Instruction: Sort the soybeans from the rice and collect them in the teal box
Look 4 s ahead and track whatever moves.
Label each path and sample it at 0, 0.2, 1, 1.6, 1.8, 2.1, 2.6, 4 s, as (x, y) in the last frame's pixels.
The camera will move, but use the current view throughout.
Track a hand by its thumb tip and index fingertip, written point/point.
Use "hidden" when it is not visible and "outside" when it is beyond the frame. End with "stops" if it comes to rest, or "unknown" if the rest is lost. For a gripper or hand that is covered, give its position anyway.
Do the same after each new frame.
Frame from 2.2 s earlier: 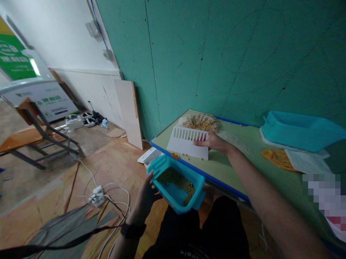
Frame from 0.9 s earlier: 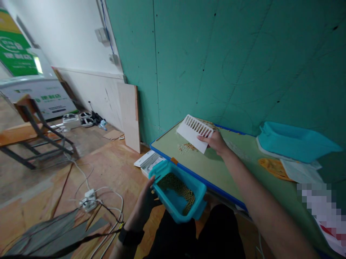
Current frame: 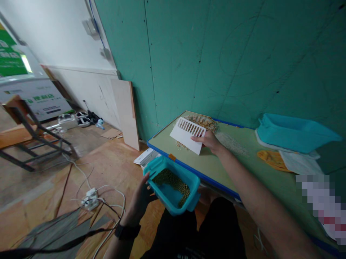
teal plastic box with soybeans: (172, 185) (170, 184) (167, 181) (165, 179) (165, 179) (166, 179) (166, 179) (170, 182)
white slotted plastic scraper: (188, 135) (186, 135) (182, 139) (181, 140) (180, 141) (180, 141) (179, 142) (180, 146)
left hand: (149, 174)/(157, 176) (148, 171)/(156, 174) (145, 170)/(153, 171) (143, 169)/(150, 170) (142, 169)/(150, 170) (143, 169)/(151, 170) (143, 169)/(151, 170) (146, 170)/(155, 172)
right hand: (191, 139)/(192, 135) (190, 139)/(190, 135) (186, 142)/(187, 139) (186, 143)/(186, 140) (186, 144)/(186, 141) (186, 145)/(185, 141) (185, 145)/(184, 141) (187, 152)/(184, 144)

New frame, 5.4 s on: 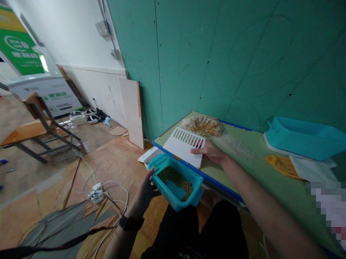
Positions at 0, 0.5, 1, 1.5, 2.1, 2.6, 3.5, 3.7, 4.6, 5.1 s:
teal plastic box with soybeans: (176, 182) (184, 189) (183, 187) (175, 183) (174, 188) (177, 190) (175, 189) (174, 188) (173, 177) (174, 177)
white slotted plastic scraper: (185, 147) (185, 147) (186, 144) (205, 127) (180, 141) (200, 138) (212, 131) (209, 133) (198, 134) (198, 133)
left hand: (154, 169)/(161, 172) (160, 173)/(169, 175) (159, 173)/(168, 174) (153, 171)/(160, 174) (153, 176)/(159, 178) (157, 177)/(163, 180) (156, 177)/(159, 177) (155, 177)/(160, 176) (157, 163)/(162, 166) (156, 163)/(161, 166)
right hand: (191, 153)/(188, 146) (192, 152)/(189, 145) (193, 148)/(191, 141) (209, 128)/(211, 129) (184, 146)/(184, 150) (203, 141)/(203, 144) (217, 133)/(218, 134) (214, 134)/(215, 136) (203, 135)/(204, 135) (204, 134)/(205, 134)

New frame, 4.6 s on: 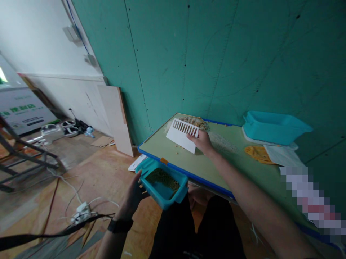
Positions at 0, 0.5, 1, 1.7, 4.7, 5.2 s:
white slotted plastic scraper: (182, 135) (183, 135) (180, 137) (180, 141) (269, 172) (248, 160)
right hand: (187, 136)/(188, 136) (188, 135)/(189, 135) (185, 137)/(186, 137) (185, 141)/(187, 141) (283, 191)/(289, 203) (261, 173)/(263, 182)

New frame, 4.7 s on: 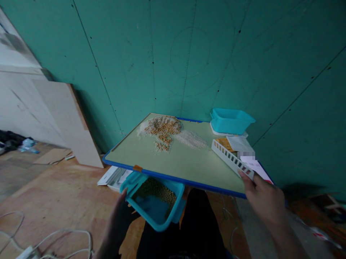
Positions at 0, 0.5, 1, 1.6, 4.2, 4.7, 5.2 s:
white slotted plastic scraper: (231, 160) (216, 152) (215, 160) (196, 168) (162, 134) (160, 136) (158, 138)
right hand: (241, 174)/(246, 182) (226, 162)/(228, 169) (225, 172)/(227, 178) (211, 178)/(203, 174) (169, 137)/(169, 137) (168, 139)/(168, 139) (166, 141)/(166, 141)

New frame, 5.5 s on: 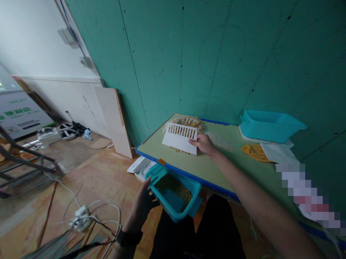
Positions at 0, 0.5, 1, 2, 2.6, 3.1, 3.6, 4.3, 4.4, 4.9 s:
teal plastic box with soybeans: (174, 191) (174, 191) (174, 190) (174, 190) (176, 191) (172, 189) (166, 185) (164, 184) (164, 186) (171, 192)
white slotted plastic scraper: (180, 138) (178, 140) (178, 143) (195, 153) (206, 168) (193, 152) (191, 163) (180, 164) (183, 166) (170, 157)
left hand: (151, 179)/(159, 180) (149, 179)/(157, 178) (150, 178)/(158, 178) (149, 177)/(159, 179) (151, 177)/(162, 179) (146, 176)/(157, 176) (140, 175)/(150, 174) (138, 174)/(149, 174) (139, 175)/(149, 175) (146, 179)/(157, 179)
right hand: (187, 141)/(188, 141) (186, 143)/(187, 143) (186, 146)/(186, 145) (205, 159)/(204, 161) (217, 178)/(216, 183) (203, 161)/(204, 165) (203, 170)/(199, 172) (194, 170)/(190, 170) (198, 170)/(193, 170) (187, 165)/(182, 164)

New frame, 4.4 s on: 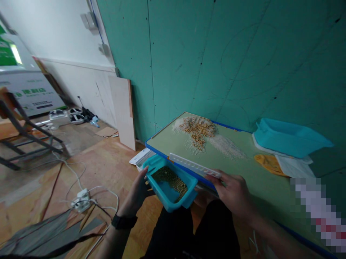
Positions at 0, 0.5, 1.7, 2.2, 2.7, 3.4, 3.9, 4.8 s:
teal plastic box with soybeans: (170, 183) (177, 191) (175, 197) stops
white slotted plastic scraper: (194, 167) (182, 156) (202, 136) (201, 136) (200, 136) (202, 134) (199, 138) (196, 140)
left hand: (147, 168)/(156, 170) (154, 173)/(163, 175) (153, 181)/(160, 182) (155, 183)/(162, 182) (156, 182)/(162, 184) (155, 184)/(159, 184) (154, 183)/(159, 181) (155, 182)/(162, 186)
right hand: (210, 173)/(204, 172) (198, 166)/(193, 164) (209, 143)/(209, 142) (208, 142)/(207, 142) (207, 142)/(207, 142) (209, 141)/(208, 141) (206, 143)/(205, 143) (203, 145)/(204, 146)

